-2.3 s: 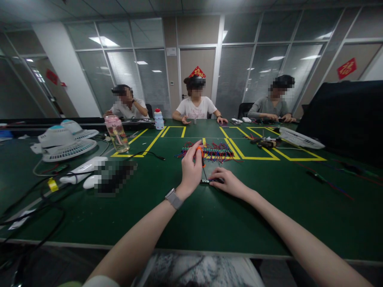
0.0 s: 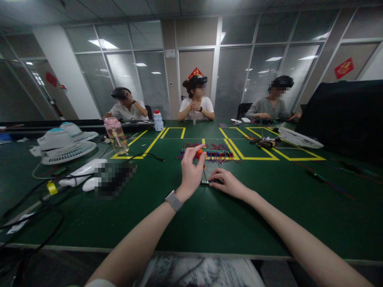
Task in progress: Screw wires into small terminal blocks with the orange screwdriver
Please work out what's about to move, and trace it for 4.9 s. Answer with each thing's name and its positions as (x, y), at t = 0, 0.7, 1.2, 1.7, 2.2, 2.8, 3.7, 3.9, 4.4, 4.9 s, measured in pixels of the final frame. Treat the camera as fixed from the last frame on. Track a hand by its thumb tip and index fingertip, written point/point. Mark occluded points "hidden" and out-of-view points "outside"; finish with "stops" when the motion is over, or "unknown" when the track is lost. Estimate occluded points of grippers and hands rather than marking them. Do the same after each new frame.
left hand: (204, 153)/(205, 146) (198, 152)/(204, 144) (201, 152)/(203, 143) (202, 153)/(203, 145) (204, 153)/(205, 147) (197, 152)/(202, 142) (196, 151)/(201, 142) (203, 153)/(205, 147) stops

